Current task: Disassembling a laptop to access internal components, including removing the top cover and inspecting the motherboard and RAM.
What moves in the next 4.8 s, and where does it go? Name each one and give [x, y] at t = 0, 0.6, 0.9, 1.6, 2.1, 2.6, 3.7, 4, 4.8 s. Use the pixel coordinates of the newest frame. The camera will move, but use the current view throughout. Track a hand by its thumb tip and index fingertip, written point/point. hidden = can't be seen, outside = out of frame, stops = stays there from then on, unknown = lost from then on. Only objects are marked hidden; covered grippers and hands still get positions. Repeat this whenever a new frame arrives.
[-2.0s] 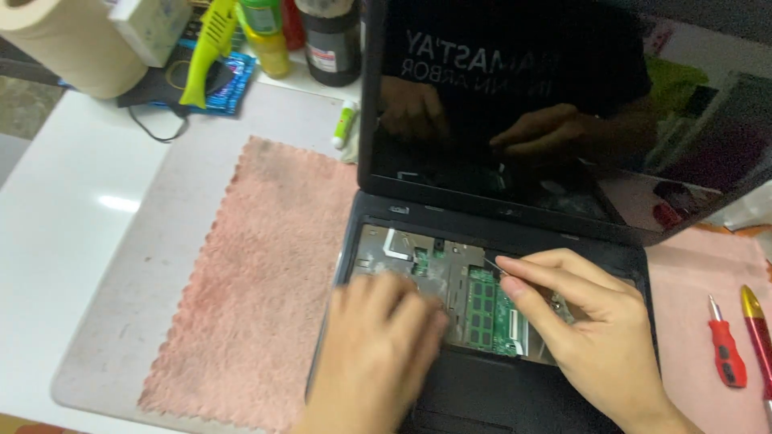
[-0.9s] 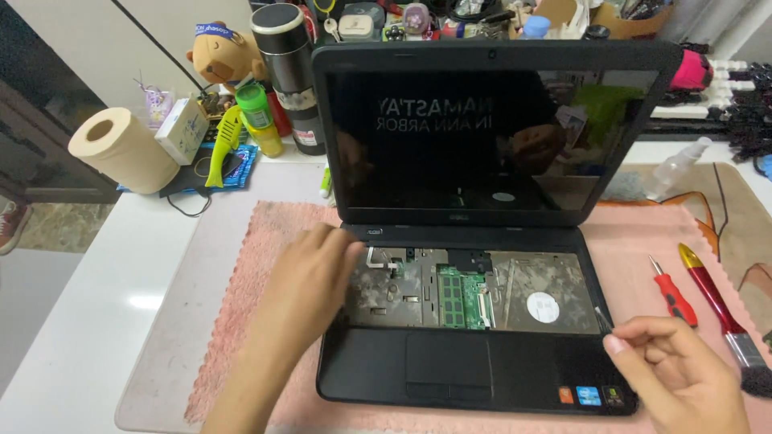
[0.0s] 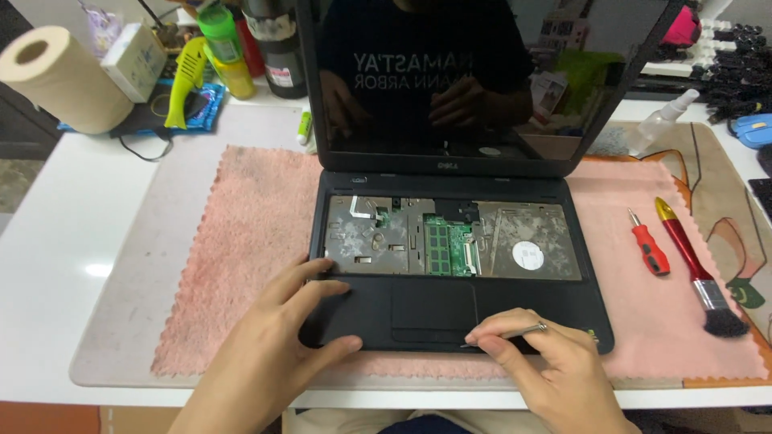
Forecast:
thin silver precision screwdriver: [511, 333] [506, 342] [502, 357] [503, 429] [574, 357] [592, 343] [549, 361] [689, 321] [638, 306]
left hand: [356, 343]/[347, 294] [387, 360]/[382, 353] [422, 360]/[417, 365] [446, 370]/[434, 358] [449, 363]/[435, 366] [517, 380]/[519, 356] [547, 363]/[543, 364] [551, 377]/[535, 372] [563, 343]/[544, 277]
right hand: [486, 339]/[475, 338] [476, 347]/[478, 344] [472, 357]/[471, 351] [475, 387]/[470, 375] [531, 352]/[534, 342] [558, 342]/[555, 337] [562, 393]/[556, 378] [649, 317]/[622, 313] [629, 306]/[615, 303]

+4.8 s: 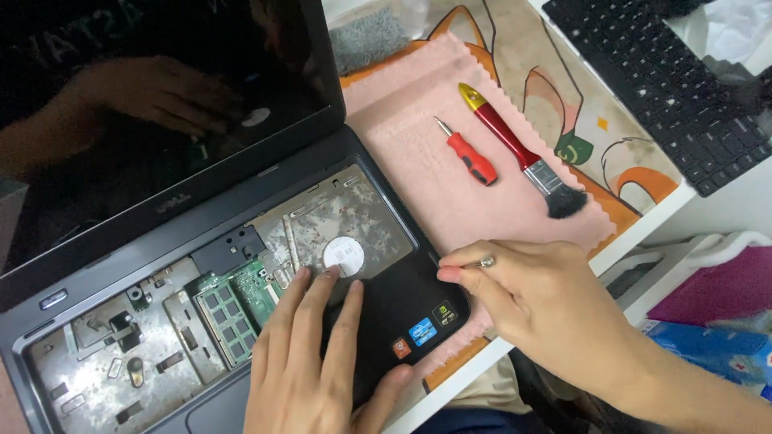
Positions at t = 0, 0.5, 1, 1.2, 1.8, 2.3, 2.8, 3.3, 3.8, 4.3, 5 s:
black Dell laptop: [205, 241] [205, 241] [205, 241] [205, 241] [205, 241] [205, 241] [205, 241] [205, 241] [205, 241] [205, 241] [196, 256]
thin silver precision screwdriver: [468, 264] [486, 239] [481, 251] [479, 229] [446, 168] [432, 183] [446, 162] [466, 267] [435, 292] [325, 411] hidden
left hand: [410, 361]/[360, 286] [446, 343]/[392, 259] [451, 346]/[396, 262] [450, 346]/[395, 264] [453, 352]/[389, 273] [447, 349]/[389, 269] [351, 421]/[258, 334] [370, 414]/[262, 367] outside/[256, 351] outside unknown
right hand: [458, 273]/[447, 269] [461, 255]/[451, 261] [454, 270]/[446, 272] [454, 252]/[450, 262] [417, 189]/[413, 189] [400, 202]/[404, 203] [425, 186]/[420, 175] [425, 276]/[414, 265] [408, 303]/[419, 299] [310, 430]/[305, 422] outside

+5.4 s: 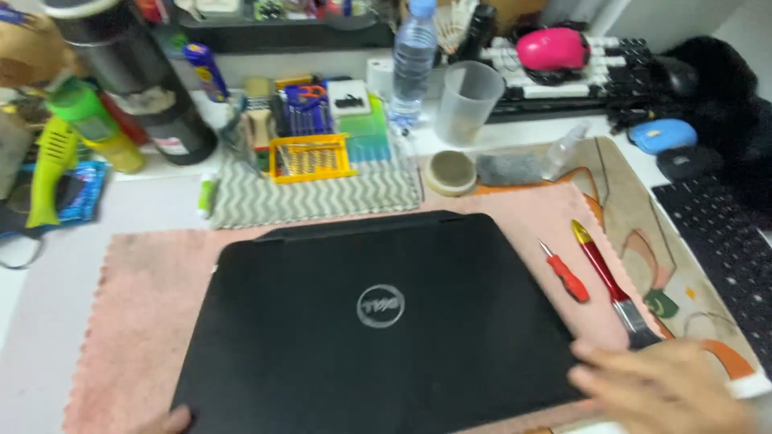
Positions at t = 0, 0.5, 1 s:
black Dell laptop: [380, 319] [379, 335] [373, 346]
left hand: [152, 408]/[169, 362] outside/[378, 386] [419, 402]/[445, 349]
right hand: [607, 409]/[581, 366] [537, 349]/[526, 340] [564, 349]/[557, 358]

